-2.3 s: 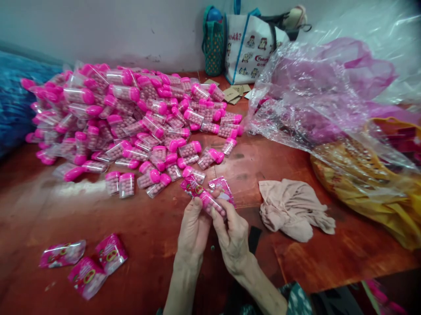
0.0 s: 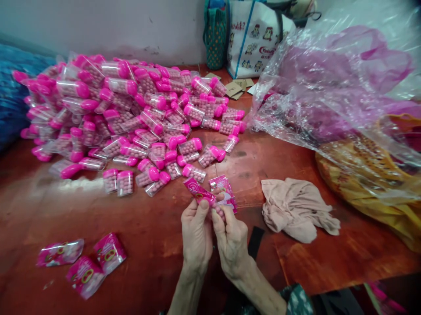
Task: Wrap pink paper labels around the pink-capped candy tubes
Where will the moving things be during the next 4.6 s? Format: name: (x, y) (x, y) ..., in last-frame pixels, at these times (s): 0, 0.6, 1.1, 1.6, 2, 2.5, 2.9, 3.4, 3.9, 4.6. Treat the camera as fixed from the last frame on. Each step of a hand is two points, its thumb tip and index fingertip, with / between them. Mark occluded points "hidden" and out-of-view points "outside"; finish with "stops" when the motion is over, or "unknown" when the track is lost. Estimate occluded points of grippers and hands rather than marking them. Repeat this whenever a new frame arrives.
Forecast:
pink-capped candy tube: (216, 207) (209, 205) (209, 213) (220, 215) (217, 219) (212, 220) (220, 233) (216, 239) (219, 231) (220, 214)
pink printed label sleeve: (199, 191) (198, 182) (195, 188) (204, 195) (198, 198) (205, 197) (229, 208) (231, 211) (230, 207) (196, 198)
left hand: (209, 199)/(214, 196) (199, 199)/(207, 202) (198, 205)/(213, 199) (206, 211)/(216, 208) (208, 207)/(214, 202) (212, 210)/(215, 208) (228, 220)/(230, 228) (222, 215)/(228, 233) (225, 212)/(228, 226) (202, 209)/(206, 207)
right hand: (216, 215)/(211, 215) (218, 205)/(213, 219) (218, 208)/(212, 226) (216, 220)/(212, 225) (212, 226)/(208, 227) (236, 214)/(231, 204) (236, 211)/(237, 210) (229, 231)/(228, 220) (236, 204)/(233, 206) (217, 220)/(214, 222)

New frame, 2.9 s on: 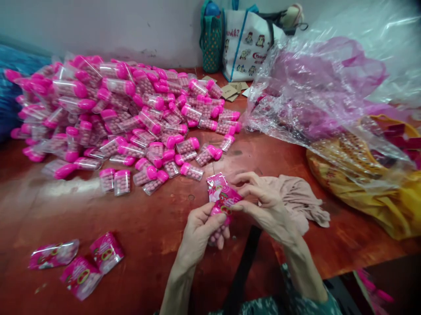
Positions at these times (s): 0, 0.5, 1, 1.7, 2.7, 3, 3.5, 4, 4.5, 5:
pink-capped candy tube: (218, 227) (213, 232) (216, 225) (217, 208) (215, 213) (210, 213) (207, 211) (214, 213) (206, 205) (212, 210)
pink printed label sleeve: (226, 202) (228, 205) (227, 202) (194, 194) (197, 196) (193, 198) (196, 192) (204, 195) (196, 182) (211, 186)
left hand: (225, 214)/(227, 221) (219, 210)/(226, 226) (222, 207)/(225, 220) (200, 204)/(204, 203) (215, 205)/(222, 205) (209, 202)/(219, 204) (208, 207)/(220, 204) (212, 204)/(224, 200) (201, 200)/(215, 202) (208, 202)/(218, 220)
right hand: (233, 204)/(233, 203) (226, 222)/(225, 212) (233, 197)/(230, 200) (215, 214)/(212, 217) (212, 218)/(208, 226) (207, 219)/(205, 229) (211, 212)/(208, 227) unknown

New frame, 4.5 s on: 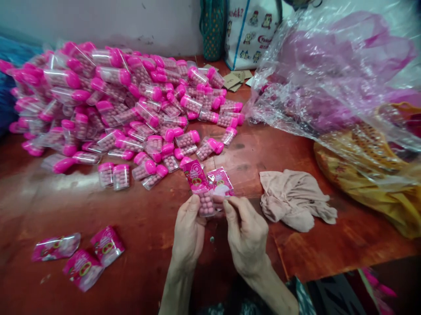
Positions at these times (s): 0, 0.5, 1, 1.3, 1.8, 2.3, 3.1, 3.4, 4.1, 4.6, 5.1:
pink-capped candy tube: (205, 201) (213, 205) (217, 200) (217, 201) (216, 196) (219, 206) (225, 211) (224, 208) (200, 220) (93, 232) (93, 232)
pink printed label sleeve: (195, 177) (211, 180) (213, 179) (214, 180) (212, 179) (211, 182) (217, 197) (218, 199) (196, 213) (93, 232) (93, 232)
left hand: (201, 196)/(215, 198) (208, 197)/(219, 216) (217, 204)/(221, 210) (218, 203)/(222, 213) (222, 205)/(222, 204) (200, 200)/(207, 201) (217, 205)/(227, 203) (222, 209)/(226, 217) (204, 222)/(208, 224) (135, 255)/(130, 239) (150, 219)/(149, 212)
right hand: (227, 207)/(219, 202) (226, 204)/(218, 193) (225, 203)/(221, 203) (224, 205)/(222, 209) (232, 202)/(228, 202) (220, 211)/(217, 222) (220, 214)/(221, 226) (220, 211)/(218, 224) (199, 225)/(199, 240) (280, 206)/(284, 197) (280, 203)/(280, 201)

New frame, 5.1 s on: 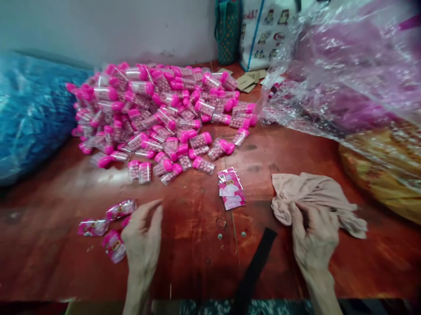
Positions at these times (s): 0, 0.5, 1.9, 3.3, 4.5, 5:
pink-capped candy tube: (204, 165) (204, 165) (205, 177) (199, 181) stops
pink printed label sleeve: (230, 184) (230, 184) (228, 185) (244, 183) (216, 208) (209, 206)
left hand: (163, 210)/(163, 204) (211, 198)/(215, 194) (208, 188)/(213, 175) (223, 200)/(224, 189) (219, 197)/(218, 201) (212, 198)/(207, 199)
right hand: (290, 207)/(292, 205) (292, 217)/(291, 209) (229, 198)/(225, 199) (251, 192)/(245, 198) (226, 206)/(221, 219) (222, 207)/(216, 213)

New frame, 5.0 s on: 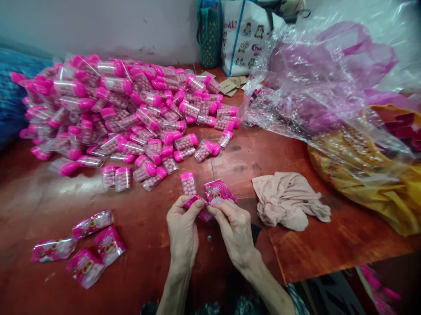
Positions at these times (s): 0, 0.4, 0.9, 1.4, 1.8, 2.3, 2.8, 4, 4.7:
pink-capped candy tube: (188, 185) (188, 185) (188, 185) (186, 183) (189, 197) (190, 213) (196, 205) (194, 217) (198, 213)
pink printed label sleeve: (199, 208) (198, 208) (188, 214) (154, 208) (156, 204) (162, 205) (171, 205) (170, 206) (173, 207)
left hand: (202, 201)/(197, 202) (202, 211)/(194, 207) (185, 203)/(184, 203) (142, 201)/(139, 202) (143, 199)/(143, 199) (158, 197)/(160, 195) (166, 199)/(172, 196) (165, 197)/(168, 194) (167, 198)/(174, 193)
right hand: (213, 208)/(207, 215) (211, 208)/(206, 218) (204, 210)/(202, 222) (183, 193)/(187, 177) (191, 204)/(188, 198) (193, 221)/(187, 219) (197, 212)/(192, 201) (198, 226)/(190, 212) (201, 219)/(194, 210)

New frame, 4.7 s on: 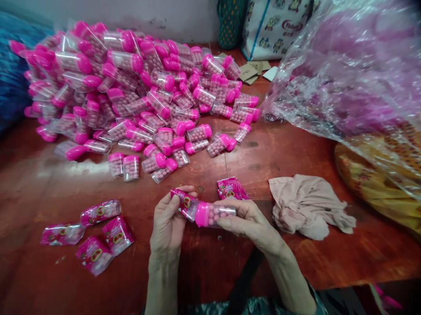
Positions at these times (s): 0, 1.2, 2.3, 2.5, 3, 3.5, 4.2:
pink-capped candy tube: (216, 215) (214, 208) (217, 224) (224, 222) (222, 216) (215, 216) (216, 212)
pink printed label sleeve: (185, 205) (187, 200) (193, 193) (201, 190) (202, 186) (193, 189) (197, 185)
left hand: (180, 195)/(187, 189) (187, 194)/(192, 188) (202, 207)/(212, 201) (214, 209)/(219, 201) (207, 205)/(212, 197) (206, 206)/(211, 196) (205, 204)/(215, 193)
right hand: (218, 222)/(209, 210) (216, 216)/(208, 200) (214, 234)/(209, 217) (218, 231)/(213, 217) (219, 225)/(210, 220) (213, 227)/(206, 224) (215, 221)/(208, 222)

